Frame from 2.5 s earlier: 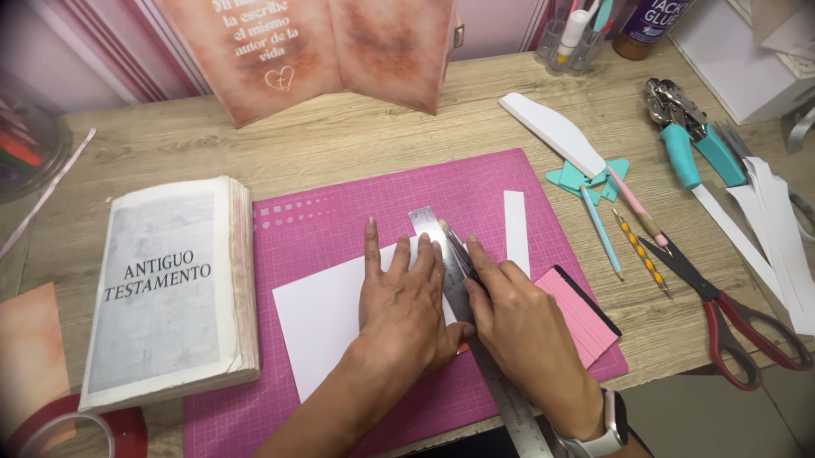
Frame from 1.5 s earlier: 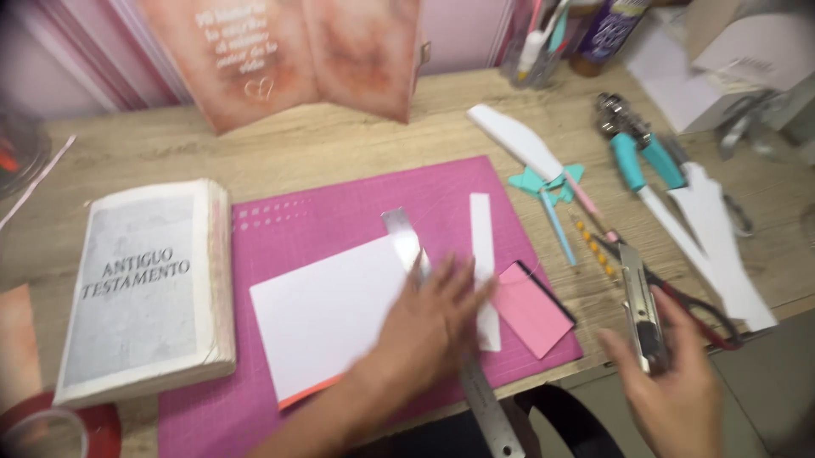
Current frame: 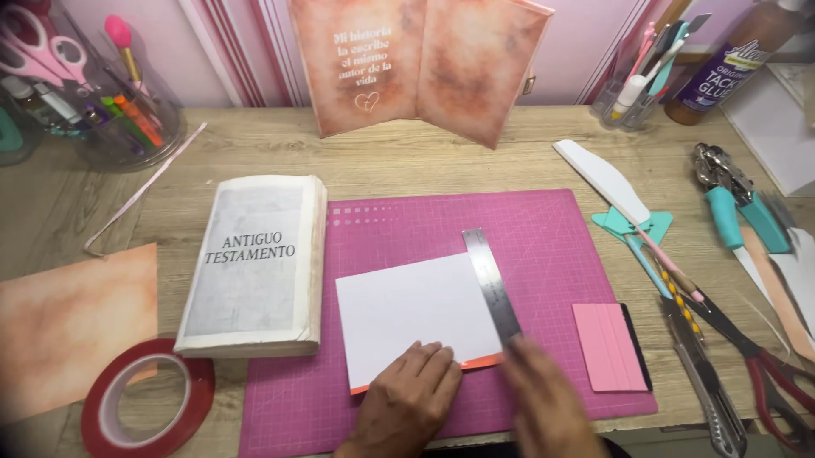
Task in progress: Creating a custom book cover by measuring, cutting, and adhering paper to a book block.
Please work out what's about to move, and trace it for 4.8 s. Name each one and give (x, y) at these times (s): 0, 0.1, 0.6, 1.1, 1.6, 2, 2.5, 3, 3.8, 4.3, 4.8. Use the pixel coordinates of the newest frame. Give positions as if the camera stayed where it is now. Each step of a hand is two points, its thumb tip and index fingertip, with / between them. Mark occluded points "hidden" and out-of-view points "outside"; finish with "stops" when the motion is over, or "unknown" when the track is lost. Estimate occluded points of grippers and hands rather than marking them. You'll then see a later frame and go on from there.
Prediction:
peach printed title page: (418, 318) (428, 321) (464, 309) (250, 260) (260, 259) (350, 280) (401, 329) (407, 327) (410, 333) stops
thick white book block: (255, 265) (255, 265) (255, 265) (260, 279) (262, 271) (349, 291) (401, 336) (409, 335) (414, 341) (416, 349) (416, 349)
steel ruler: (503, 318) (522, 316) (512, 283) stops
left hand: (444, 365)/(455, 366) (447, 370)/(455, 370) (350, 381)/(384, 348) (207, 264)/(183, 232) (238, 249)/(222, 229) (316, 265)/(316, 219) (398, 325)/(396, 265) (439, 400)/(390, 279) (381, 317)/(375, 274) (360, 300)/(361, 288) (338, 309)/(335, 300)
right hand: (527, 406)/(505, 353) (550, 387)/(531, 335) (538, 356)/(542, 271) (296, 236)/(313, 192) (302, 234)/(315, 203) (446, 191)/(416, 188) (449, 294)/(449, 260) (451, 292)/(457, 249) (422, 246)/(407, 226) (398, 245)/(393, 240) (398, 260)/(398, 258)

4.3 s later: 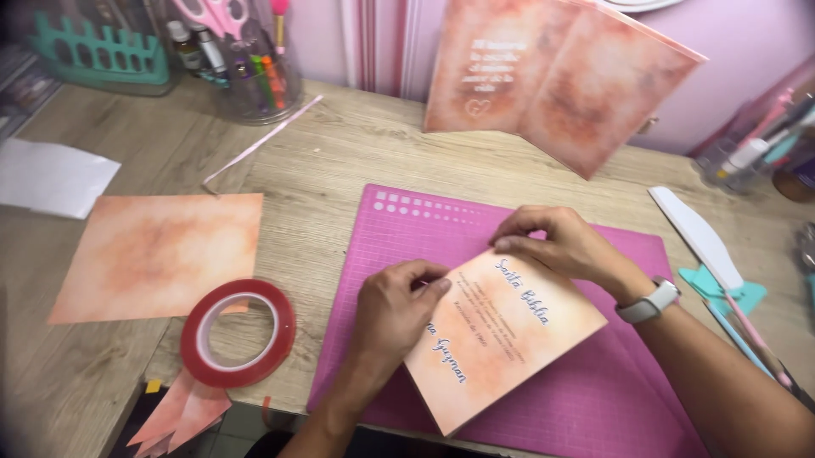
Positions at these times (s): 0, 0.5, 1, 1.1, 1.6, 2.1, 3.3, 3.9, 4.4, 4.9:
peach printed title page: (497, 333) (493, 332) (483, 345) (477, 344) (477, 325) (494, 316) (598, 290) stops
thick white book block: (494, 341) (494, 341) (494, 341) (494, 341) (473, 347) (461, 343) (478, 330) stops
left hand: (448, 289)/(449, 278) (430, 292)/(428, 283) (431, 304)/(419, 280) (432, 345)/(385, 287) (466, 420)/(423, 420) (452, 413)/(414, 392) (460, 390)/(469, 373) (465, 390)/(486, 369) (469, 386)/(482, 365) (481, 389)/(492, 370)
right hand: (495, 246)/(489, 240) (490, 260)/(488, 259) (447, 295)/(444, 285) (446, 297)/(444, 285) (450, 273)/(442, 261) (464, 274)/(462, 266) (425, 299)/(422, 284) (436, 324)/(405, 301) (479, 320)/(453, 277) (462, 275)/(458, 266)

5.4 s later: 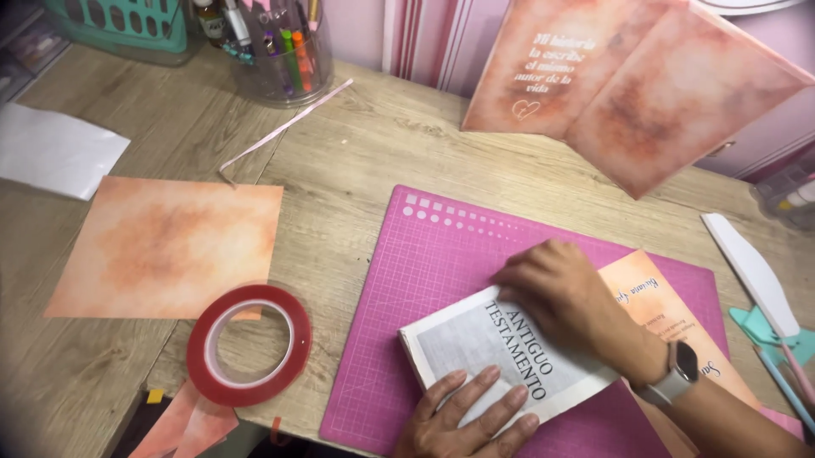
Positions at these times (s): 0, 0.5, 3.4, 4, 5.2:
peach printed title page: (662, 331) (662, 331) (498, 353) stops
left hand: (520, 435)/(533, 417) (514, 452)/(539, 425) unknown
right hand: (499, 297)/(492, 281) (650, 303)/(680, 262) (409, 329)/(412, 326) (401, 329)/(407, 320) (402, 330)/(408, 321)

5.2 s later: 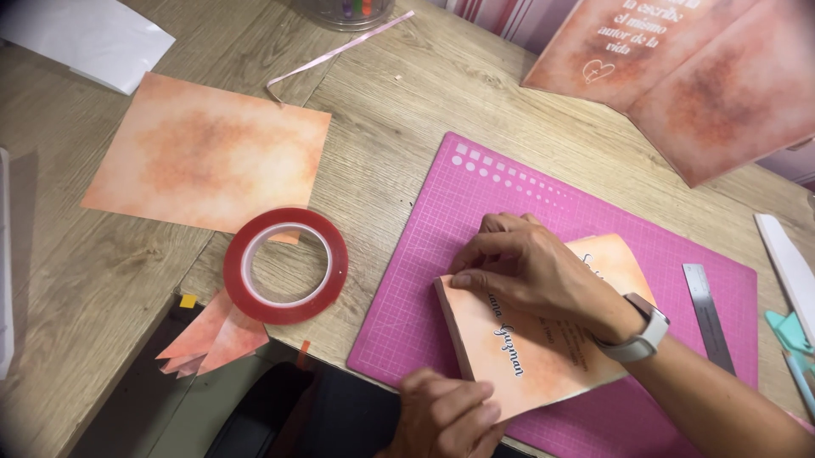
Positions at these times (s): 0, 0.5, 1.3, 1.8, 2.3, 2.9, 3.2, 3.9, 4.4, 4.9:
peach printed title page: (550, 324) (553, 325) (564, 329) (572, 328) (576, 325) (570, 327) (567, 329) (576, 330) stops
left hand: (502, 411)/(492, 406) (524, 419)/(498, 409) (479, 277)/(490, 258) (518, 271)/(503, 268) (552, 260)/(542, 250) (557, 255)/(547, 252) (556, 248)/(543, 255) (560, 250)/(547, 252) (572, 247)/(557, 250) (564, 252)/(557, 249)
right hand: (454, 283)/(457, 277) (454, 287)/(459, 278) (563, 369)/(531, 326) (623, 394)/(580, 356) (631, 384)/(593, 347) (633, 390)/(585, 351) (631, 389)/(590, 354) (643, 394)/(597, 354) (618, 403)/(569, 365) (619, 403)/(573, 366)

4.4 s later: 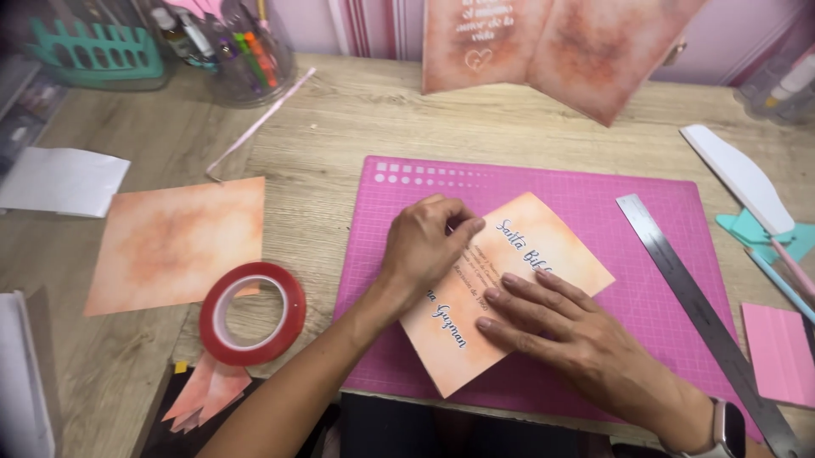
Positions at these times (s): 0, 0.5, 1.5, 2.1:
peach printed title page: (497, 290) (496, 293) (514, 276) (502, 285)
left hand: (481, 220)/(472, 227) (478, 227)/(476, 225) (518, 265)/(517, 216) (517, 268)/(516, 217)
right hand: (534, 344)/(484, 324) (534, 343)/(487, 323) (565, 323)/(578, 280) (591, 273)/(589, 250)

